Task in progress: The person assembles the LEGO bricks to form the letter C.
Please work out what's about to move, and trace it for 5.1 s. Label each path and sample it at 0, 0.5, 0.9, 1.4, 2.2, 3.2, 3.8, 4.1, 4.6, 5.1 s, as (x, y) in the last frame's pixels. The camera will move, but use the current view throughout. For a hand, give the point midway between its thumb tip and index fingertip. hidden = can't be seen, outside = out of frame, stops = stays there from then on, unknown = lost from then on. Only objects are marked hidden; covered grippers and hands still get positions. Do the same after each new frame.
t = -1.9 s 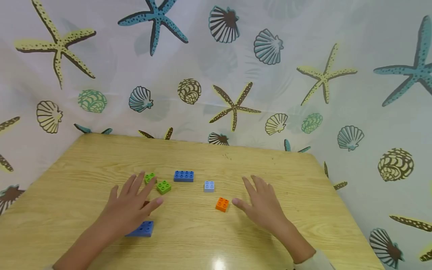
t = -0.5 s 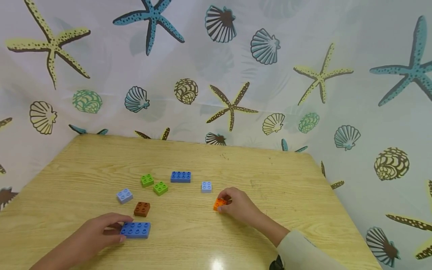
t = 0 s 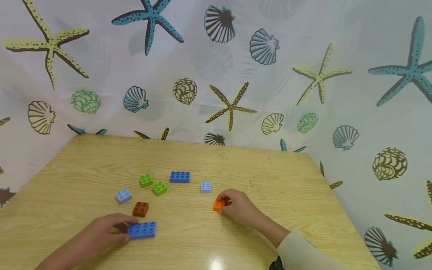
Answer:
long blue brick: (142, 230) (158, 227) (171, 225) (181, 222) (195, 220) (200, 221) stops
orange square brick: (219, 205) (219, 206) (219, 206) (216, 210) (212, 215) stops
left hand: (133, 220) (148, 218) (160, 216) (170, 213) (183, 212) (186, 212) (185, 212) (172, 205) (145, 198) (141, 201)
right hand: (207, 199) (207, 198) (207, 198) (204, 202) (201, 206) stops

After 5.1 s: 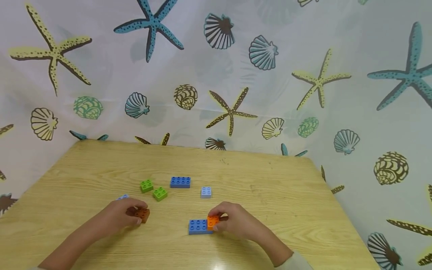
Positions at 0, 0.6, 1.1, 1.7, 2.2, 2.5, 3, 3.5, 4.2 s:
brown square brick: (142, 214) (148, 217) (171, 221) (186, 222) stops
left hand: (141, 206) (147, 207) (167, 211) (181, 212) (184, 213) (185, 213) (184, 212) (161, 201) (131, 192)

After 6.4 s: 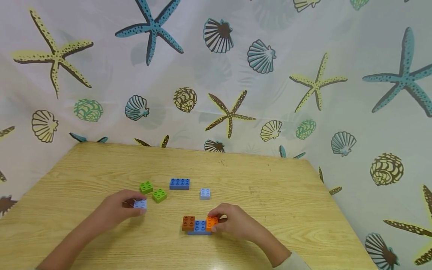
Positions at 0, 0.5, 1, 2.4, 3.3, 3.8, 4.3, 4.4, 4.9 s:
light blue square brick: (140, 205) (157, 210) (173, 213) (189, 217) stops
left hand: (144, 197) (159, 201) (173, 205) (187, 209) (187, 210) (187, 210) (187, 210) (187, 210) (167, 191)

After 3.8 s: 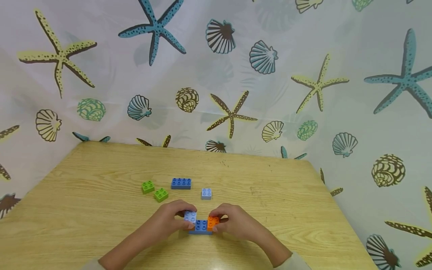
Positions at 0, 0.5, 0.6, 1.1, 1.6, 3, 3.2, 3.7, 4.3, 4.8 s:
green square brick: (148, 187) (148, 187) (148, 187) (148, 187) (149, 186) (147, 186) (146, 188) (146, 193) (166, 201) (184, 210)
left hand: (188, 210) (188, 210) (188, 209) (169, 190) (151, 179) (147, 179) (146, 181) (147, 186) (164, 192) (181, 202)

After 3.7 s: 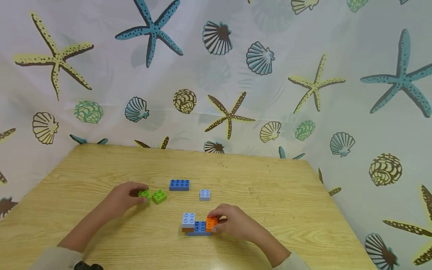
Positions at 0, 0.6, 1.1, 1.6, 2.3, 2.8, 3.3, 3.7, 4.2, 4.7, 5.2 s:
green square brick: (144, 195) (164, 203) (182, 212) (188, 215) (189, 215) (189, 216) (188, 219) stops
left hand: (145, 187) (162, 193) (179, 203) (185, 206) (185, 207) (186, 207) (174, 192) (158, 185) (156, 187) (158, 189) (160, 188)

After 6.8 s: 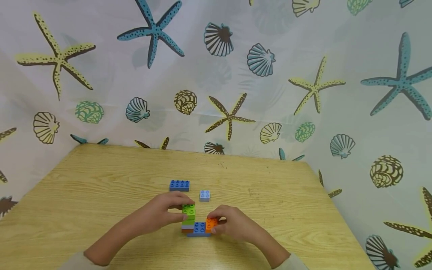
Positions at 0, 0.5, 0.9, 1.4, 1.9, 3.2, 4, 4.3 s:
right hand: (198, 216) (199, 216) (199, 216) (198, 216) (198, 216) (191, 192) (178, 178) (175, 181)

